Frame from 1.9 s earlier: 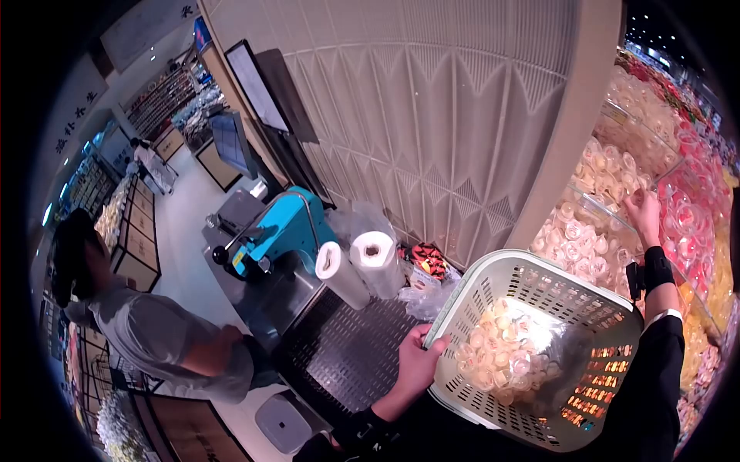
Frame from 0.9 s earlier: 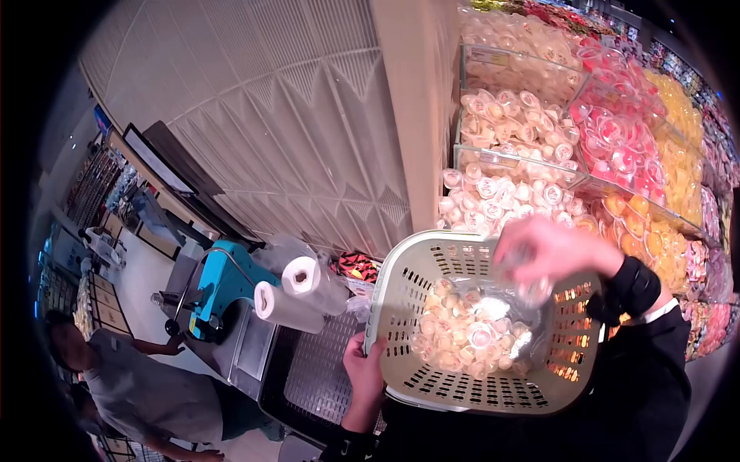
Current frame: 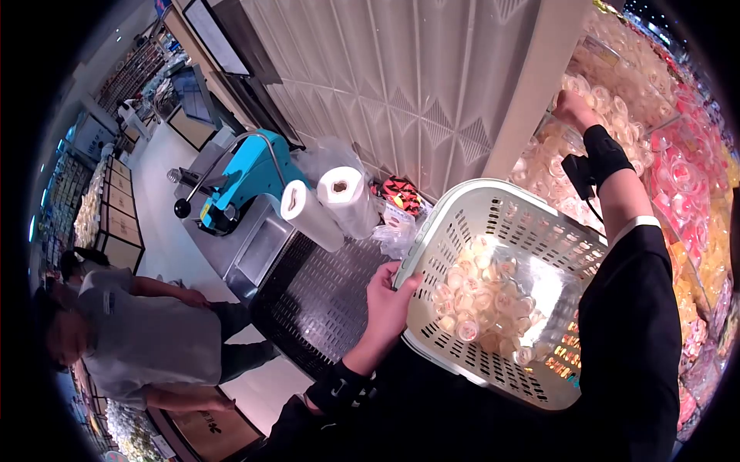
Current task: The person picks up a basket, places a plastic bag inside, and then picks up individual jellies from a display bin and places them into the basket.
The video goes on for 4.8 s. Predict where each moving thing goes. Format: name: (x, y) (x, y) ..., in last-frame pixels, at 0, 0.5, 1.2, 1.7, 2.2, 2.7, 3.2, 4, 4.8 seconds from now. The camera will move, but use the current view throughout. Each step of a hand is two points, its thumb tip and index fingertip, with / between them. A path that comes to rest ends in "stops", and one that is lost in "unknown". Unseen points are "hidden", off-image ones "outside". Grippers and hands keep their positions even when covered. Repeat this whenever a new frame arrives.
handful of pale jelly cups: hidden hidden hidden hidden (577, 112) (602, 100) hidden hidden hidden
right hand: (552, 108)/(558, 101) (554, 119)/(560, 106) (564, 115)/(575, 102) (557, 111)/(576, 99) (568, 123)/(575, 108) (595, 101)/(598, 93) (594, 216)/(582, 209) (538, 155)/(541, 154) (562, 122)/(559, 117)

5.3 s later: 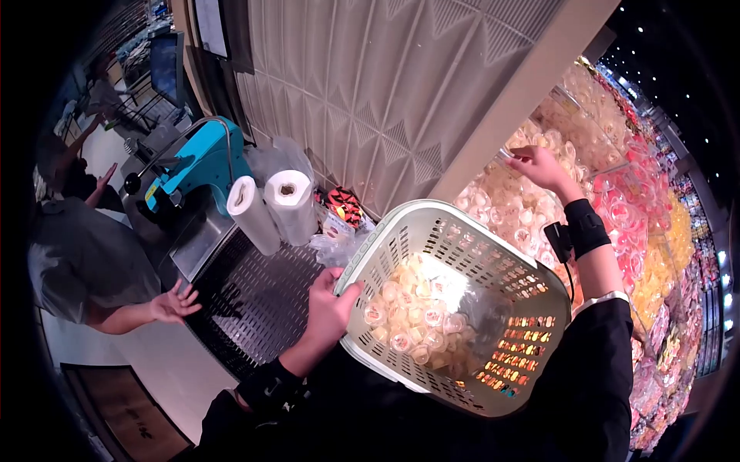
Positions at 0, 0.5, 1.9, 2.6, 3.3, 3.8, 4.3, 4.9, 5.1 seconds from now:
handful of pale jelly cups: hidden hidden hidden (522, 153) (566, 186) hidden hidden hidden hidden
right hand: (514, 154)/(514, 152) (503, 136)/(506, 125) (505, 146)/(506, 133) (509, 149)/(505, 139) (564, 188)/(560, 170) (537, 158)/(547, 133) (520, 160)/(542, 143) (525, 164)/(534, 159) (540, 156)/(541, 152)

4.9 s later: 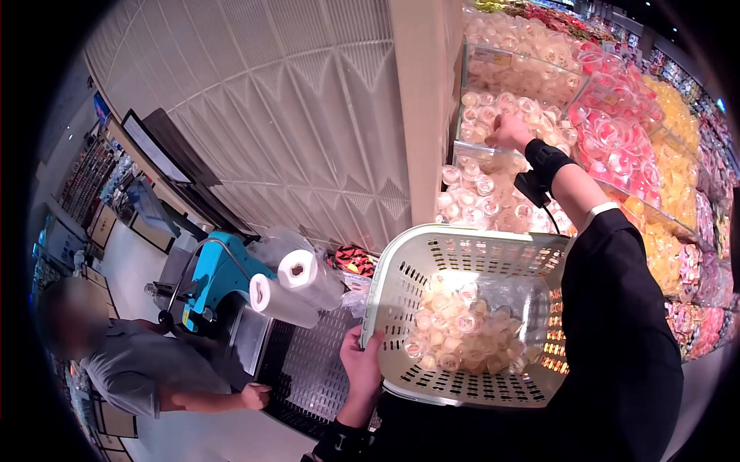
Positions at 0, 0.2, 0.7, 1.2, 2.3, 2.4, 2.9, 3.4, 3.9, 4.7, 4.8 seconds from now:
handful of pale jelly cups: hidden (507, 128) (499, 117) (500, 124) (522, 130) (527, 127) (531, 155) hidden hidden hidden hidden
right hand: (492, 139)/(499, 129) (499, 126)/(499, 121) (499, 135)/(495, 99) (498, 144)/(498, 107) (505, 129)/(512, 120) (513, 121)/(515, 115) (537, 158)/(512, 136) (479, 134)/(468, 110) (474, 137)/(475, 120) (513, 181)/(495, 165) (507, 144)/(501, 125)

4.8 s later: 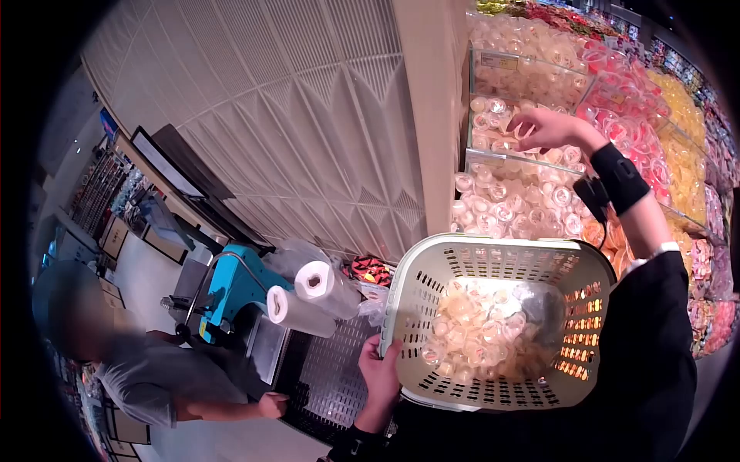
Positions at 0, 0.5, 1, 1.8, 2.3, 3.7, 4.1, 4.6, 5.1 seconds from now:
pale green plastic basket: (497, 322) (491, 324) (483, 321) (491, 321) (498, 324) (482, 320) (488, 319) (492, 323) (496, 322)
handful of pale jelly cups: hidden (506, 130) (509, 132) (538, 108) hidden hidden hidden hidden hidden
handful of pale jelly cups: hidden hidden hidden hidden hidden (491, 114) (519, 100) (479, 348) hidden
right hand: (518, 151)/(511, 131) (503, 141)/(507, 112) (501, 144)/(504, 115) (527, 104)/(517, 86) (514, 134)/(501, 106) (482, 114)/(499, 101) (516, 85)/(518, 85) (535, 271)/(508, 244) (547, 148)/(548, 119)

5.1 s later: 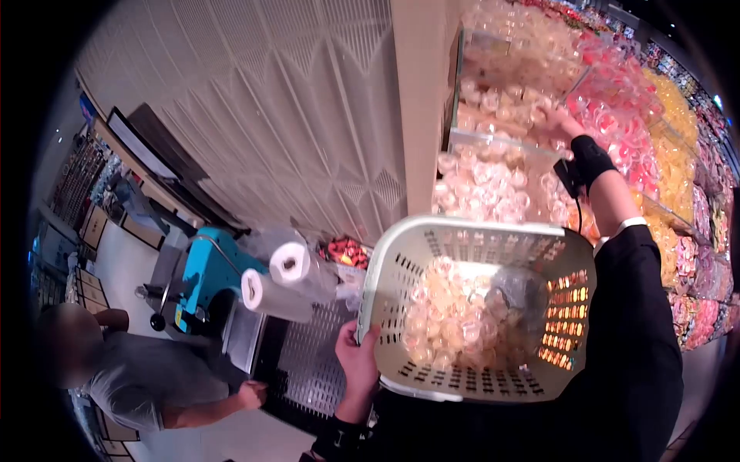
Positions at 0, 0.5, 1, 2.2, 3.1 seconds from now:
right hand: (535, 133)/(537, 104) (526, 139)/(536, 126) (524, 141)/(535, 136) (525, 128)/(532, 126) (547, 194)/(538, 178)

